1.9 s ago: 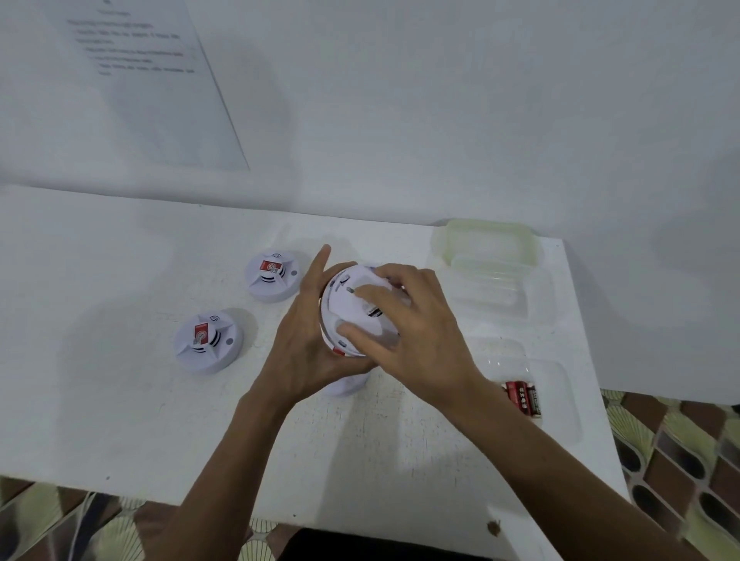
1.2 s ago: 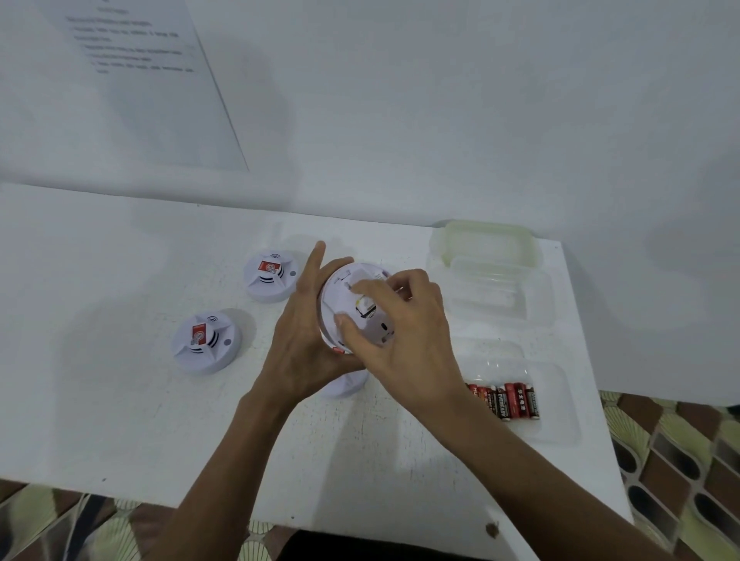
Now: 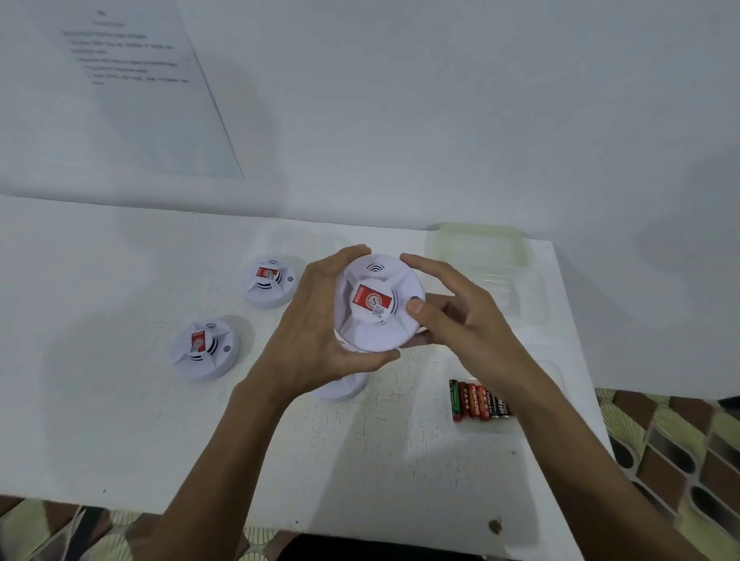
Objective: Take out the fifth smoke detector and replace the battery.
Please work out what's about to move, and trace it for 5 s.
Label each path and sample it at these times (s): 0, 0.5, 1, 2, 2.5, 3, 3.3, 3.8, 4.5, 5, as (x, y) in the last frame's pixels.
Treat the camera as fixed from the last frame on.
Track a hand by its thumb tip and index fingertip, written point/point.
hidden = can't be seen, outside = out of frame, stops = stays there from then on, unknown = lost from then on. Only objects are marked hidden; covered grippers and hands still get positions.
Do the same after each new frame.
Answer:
white round smoke detector: (379, 303) (363, 324) (358, 329) (362, 326) (360, 325) (360, 329) stops
left hand: (395, 339)/(374, 255) (368, 368)/(351, 282) (366, 371)/(351, 276) (363, 371)/(352, 283) (362, 373)/(349, 275) stops
right hand: (409, 302)/(403, 257) (401, 326)/(388, 277) (399, 327)/(383, 281) (400, 325)/(385, 280) (371, 368)/(382, 278) (366, 377)/(384, 280) stops

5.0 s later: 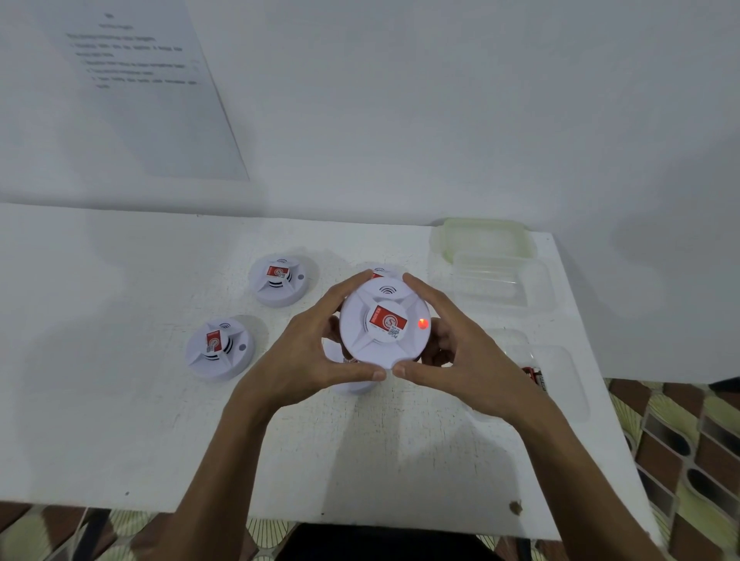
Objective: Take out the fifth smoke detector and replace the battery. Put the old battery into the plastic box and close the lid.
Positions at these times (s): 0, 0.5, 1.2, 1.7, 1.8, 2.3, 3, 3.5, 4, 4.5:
white round smoke detector: (386, 322) (386, 323) (378, 327) (293, 301) (263, 291) (184, 266) (181, 274) stops
left hand: (387, 364)/(373, 272) (387, 367)/(373, 274) (378, 369)/(364, 275) (287, 343)/(261, 270) (253, 331)/(234, 267) (177, 291)/(158, 248) (172, 294)/(150, 262) (169, 302)/(151, 274) (351, 253)/(345, 227) (455, 232)/(445, 224)
right hand: (394, 366)/(406, 276) (394, 368)/(405, 278) (386, 371)/(398, 278) (291, 341)/(311, 275) (261, 331)/(279, 269) (174, 290)/(200, 253) (180, 295)/(195, 268) (193, 275)/(203, 260) (375, 235)/(376, 223) (523, 228)/(523, 228)

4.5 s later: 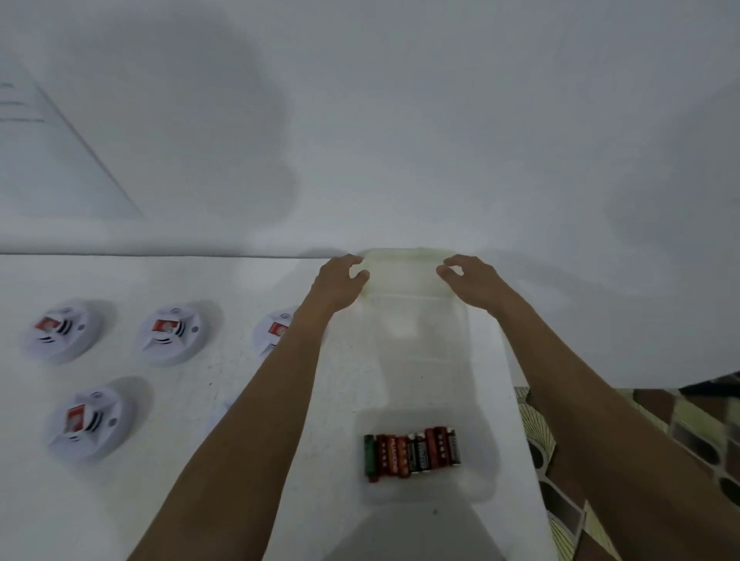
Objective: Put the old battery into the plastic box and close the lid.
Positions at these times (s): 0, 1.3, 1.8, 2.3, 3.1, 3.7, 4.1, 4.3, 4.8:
clear green-rimmed plastic lid: (404, 273) (419, 283) (420, 377) (415, 445) (425, 448) stops
left hand: (368, 271)/(361, 260) (381, 294)/(365, 265) (377, 392)/(364, 356) (368, 471)/(356, 431) (374, 475)/(363, 441) (366, 470)/(356, 438) (407, 512)/(379, 408) (410, 528)/(399, 399) (404, 517)/(399, 401)
right hand: (438, 266)/(444, 262) (466, 294)/(463, 280) (483, 387)/(474, 375) (478, 455)/(471, 433) (490, 461)/(485, 440) (482, 470)/(480, 445) (459, 494)/(456, 422) (458, 530)/(432, 415) (452, 519)/(427, 420)

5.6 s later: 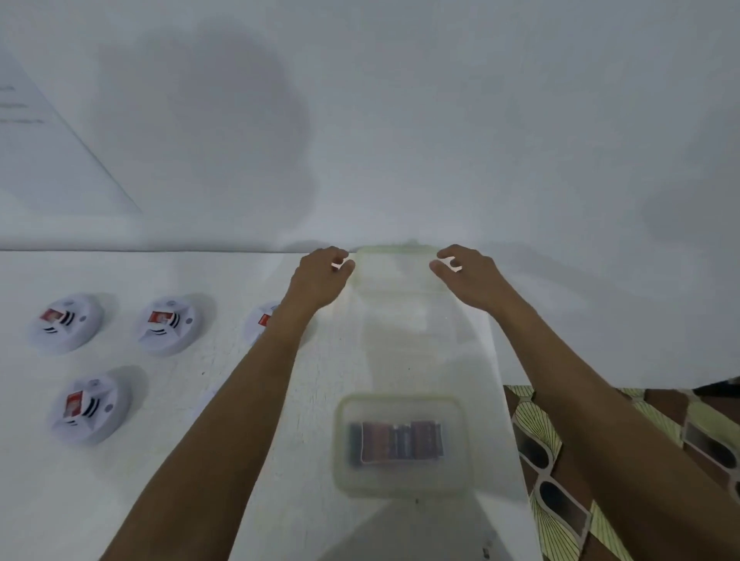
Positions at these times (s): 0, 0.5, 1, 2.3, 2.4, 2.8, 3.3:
clear green-rimmed plastic lid: (395, 270) (394, 261) (396, 245) (401, 315) stops
left hand: (351, 261)/(346, 255) (370, 256)/(353, 250) (353, 232)/(347, 219) (369, 329)/(352, 293) (373, 334)/(354, 291) (378, 359)/(379, 275) (376, 355)/(380, 280)
right hand: (433, 261)/(436, 256) (413, 255)/(421, 251) (432, 235)/(434, 225) (436, 334)/(441, 315) (432, 338)/(440, 302) (424, 369)/(409, 292) (423, 360)/(410, 292)

